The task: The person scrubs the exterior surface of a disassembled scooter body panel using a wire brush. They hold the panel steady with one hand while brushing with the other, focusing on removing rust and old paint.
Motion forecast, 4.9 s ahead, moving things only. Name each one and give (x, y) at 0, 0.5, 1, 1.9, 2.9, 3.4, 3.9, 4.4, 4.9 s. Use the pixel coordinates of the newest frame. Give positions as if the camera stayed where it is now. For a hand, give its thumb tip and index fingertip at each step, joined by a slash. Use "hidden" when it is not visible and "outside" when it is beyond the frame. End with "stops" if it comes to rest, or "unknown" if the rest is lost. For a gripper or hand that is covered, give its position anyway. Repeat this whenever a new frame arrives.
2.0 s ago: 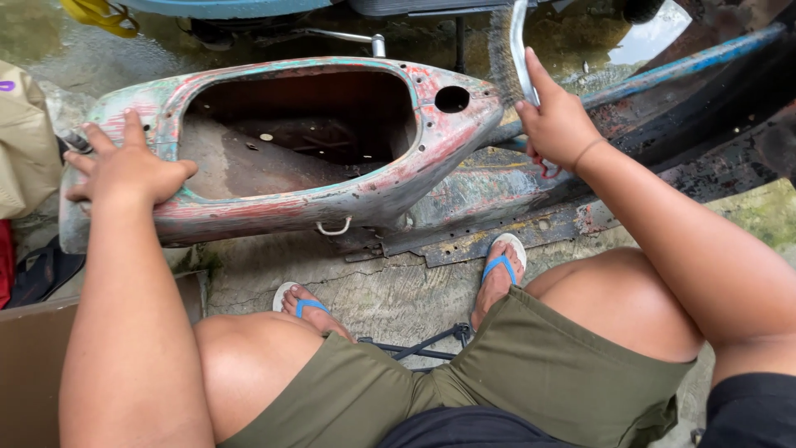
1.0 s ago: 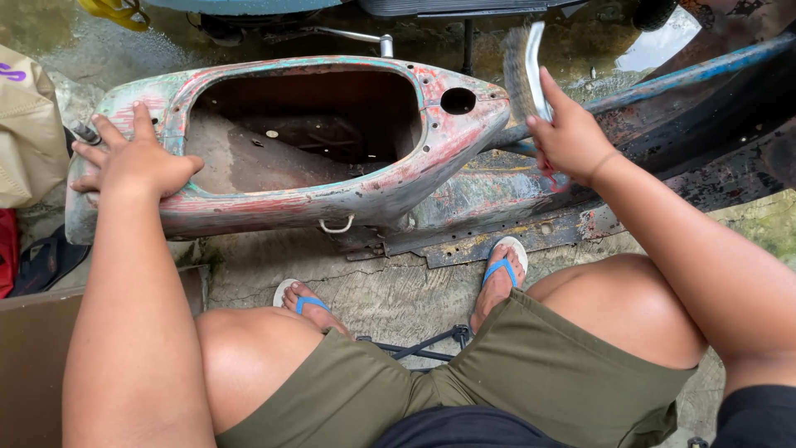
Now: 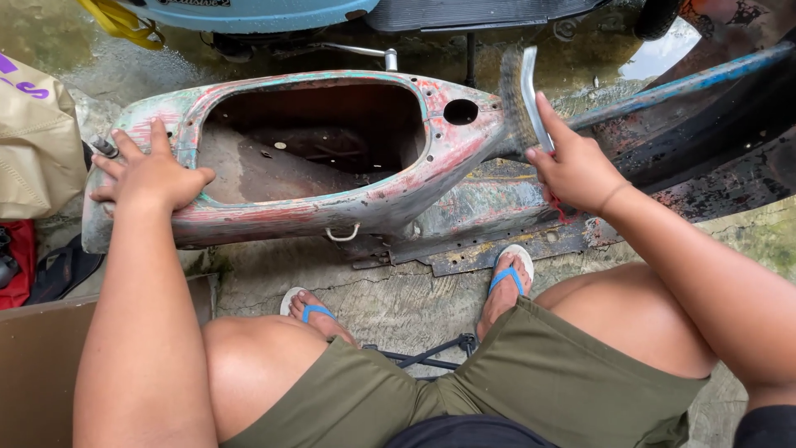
wire brush with red handle: (532, 115) (534, 117) (540, 131) (513, 81) (499, 76) (499, 71) (501, 91) (404, 164) (347, 215)
left hand: (212, 171)/(155, 120) (212, 172)/(155, 123) (209, 173)/(160, 135) (204, 170)/(155, 125) (204, 173)/(154, 126) (209, 178)/(158, 125) (206, 171)/(157, 134) (191, 170)/(155, 138) (189, 162)/(140, 118)
right hand: (531, 154)/(536, 96) (535, 154)/(540, 95) (544, 165)/(545, 110) (517, 121)/(521, 58) (515, 123)/(509, 64) (516, 123)/(509, 63) (513, 130)/(507, 71) (445, 232)/(415, 170) (379, 276)/(362, 225)

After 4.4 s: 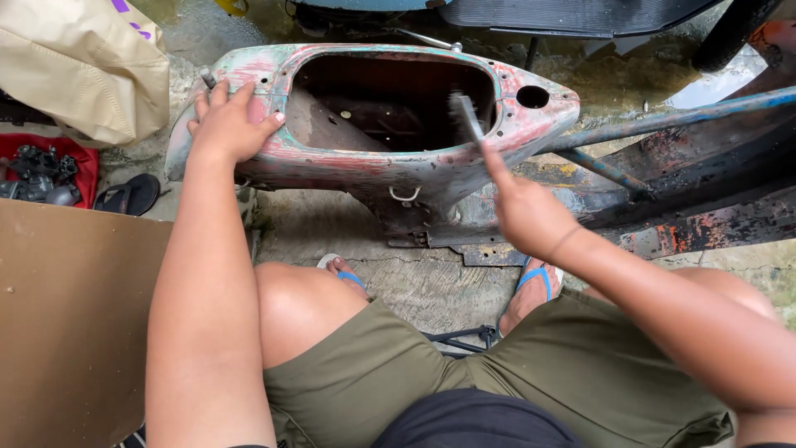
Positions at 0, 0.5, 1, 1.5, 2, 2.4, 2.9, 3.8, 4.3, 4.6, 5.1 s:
wire brush with red handle: (476, 134) (414, 176) (424, 202) (448, 201) (449, 183) (455, 156) (453, 150) (435, 149) (468, 164) (469, 134) (464, 158)
left hand: (279, 115)/(250, 82) (275, 110)/(239, 63) (223, 77)/(214, 73) (217, 76)/(211, 80) (221, 91)/(205, 78) (234, 102)/(196, 78) (246, 121)/(211, 93) (245, 122)/(212, 86) (240, 120)/(212, 92) (237, 117)/(211, 88) (220, 89)/(194, 87)
right hand: (504, 204)/(485, 142) (433, 238)/(427, 186) (440, 255)/(433, 213) (444, 236)/(461, 201) (454, 234)/(458, 194) (461, 216)/(464, 170) (455, 212)/(467, 164) (447, 212)/(449, 159) (473, 219)/(480, 172) (468, 198)/(482, 148) (469, 215)/(474, 169)

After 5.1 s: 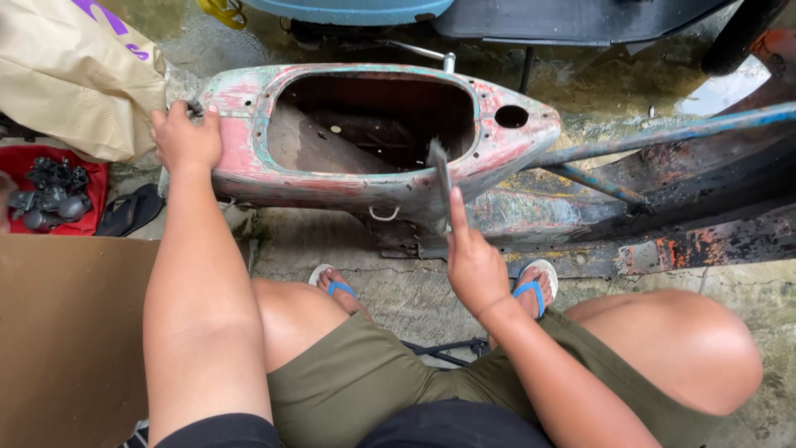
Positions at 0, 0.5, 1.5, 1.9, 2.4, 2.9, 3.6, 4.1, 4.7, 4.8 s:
wire brush with red handle: (444, 182) (444, 191) (445, 189) (442, 176) (454, 183) (425, 135) (462, 197) (445, 168) (432, 214) (467, 203)
right hand: (450, 238)/(453, 192) (449, 242)/(453, 198) (447, 242)/(456, 196) (448, 235)/(454, 187) (451, 237)/(460, 194) (444, 186)/(433, 128) (479, 266)/(475, 215) (499, 227)/(468, 181) (479, 212)/(499, 204) (513, 188)/(525, 184)

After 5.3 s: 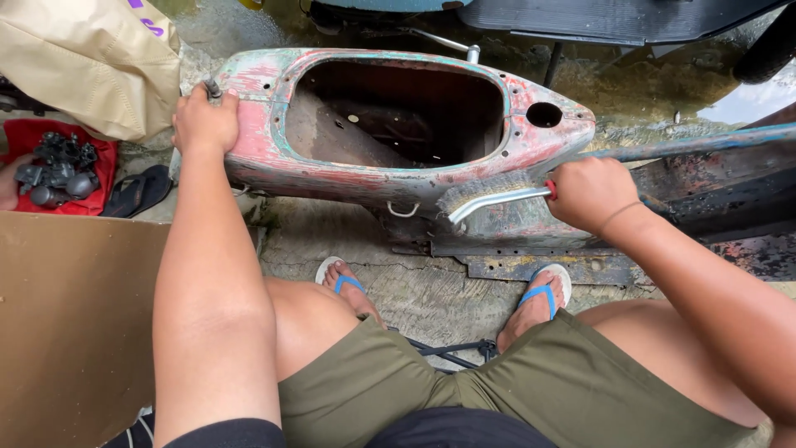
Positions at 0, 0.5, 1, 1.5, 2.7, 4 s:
wire brush with red handle: (500, 197) (499, 188) (507, 193) (445, 201) (535, 198) (494, 216)
right hand: (564, 195)/(578, 203) (560, 195)/(580, 210) (565, 198)/(581, 209) (501, 201)/(514, 201) (585, 196)/(597, 202) (544, 211)/(553, 213)

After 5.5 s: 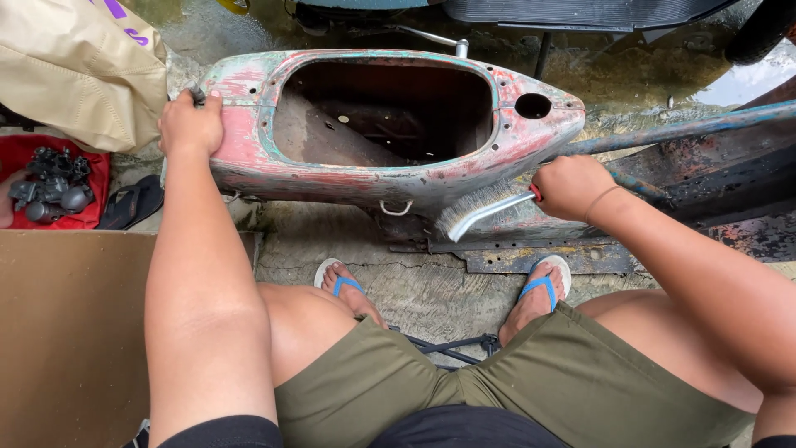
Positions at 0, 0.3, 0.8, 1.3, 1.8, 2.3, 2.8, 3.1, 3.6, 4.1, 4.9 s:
wire brush with red handle: (493, 207) (487, 200) (482, 214) (502, 170) (484, 174) (499, 179) (481, 180) (553, 146) (480, 194) (484, 198) (489, 195)
right hand: (541, 198)/(551, 197) (533, 195)/(544, 197) (534, 209)/(545, 213) (546, 181)/(560, 187) (518, 206)/(535, 215) (551, 182)/(562, 184) (537, 182)/(547, 181) (604, 149)/(628, 167) (535, 190)/(547, 190) (536, 192)/(551, 194) (541, 196)/(542, 187)

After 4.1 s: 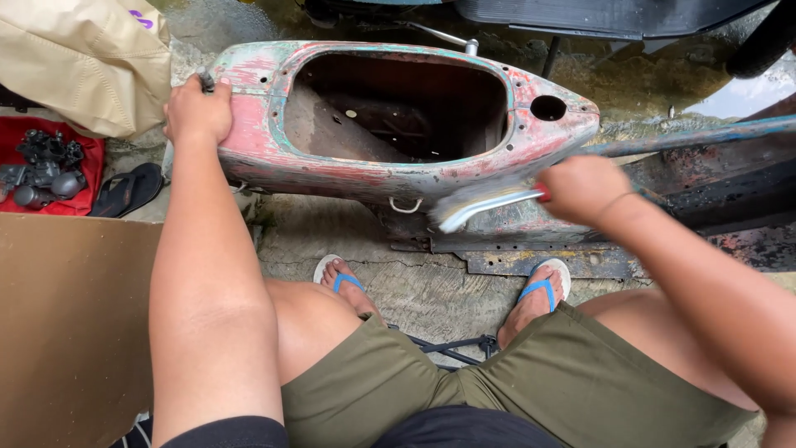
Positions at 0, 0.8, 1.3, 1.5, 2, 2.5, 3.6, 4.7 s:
wire brush with red handle: (493, 200) (497, 197) (475, 198) (561, 149) (499, 191) (450, 198) (466, 212) (512, 206)
left hand: (222, 80)/(194, 76) (220, 81)/(196, 79) (219, 77)/(191, 74) (219, 80)/(191, 75) (220, 80)/(192, 74) (222, 80)/(199, 77) (227, 77)/(201, 74) (226, 65)/(210, 61)
right hand: (546, 196)/(560, 199) (550, 200)/(551, 191) (535, 185)/(547, 194) (608, 150)/(624, 162) (552, 183)/(570, 184) (508, 191)/(524, 197) (519, 233)/(534, 225) (558, 240)/(576, 241)

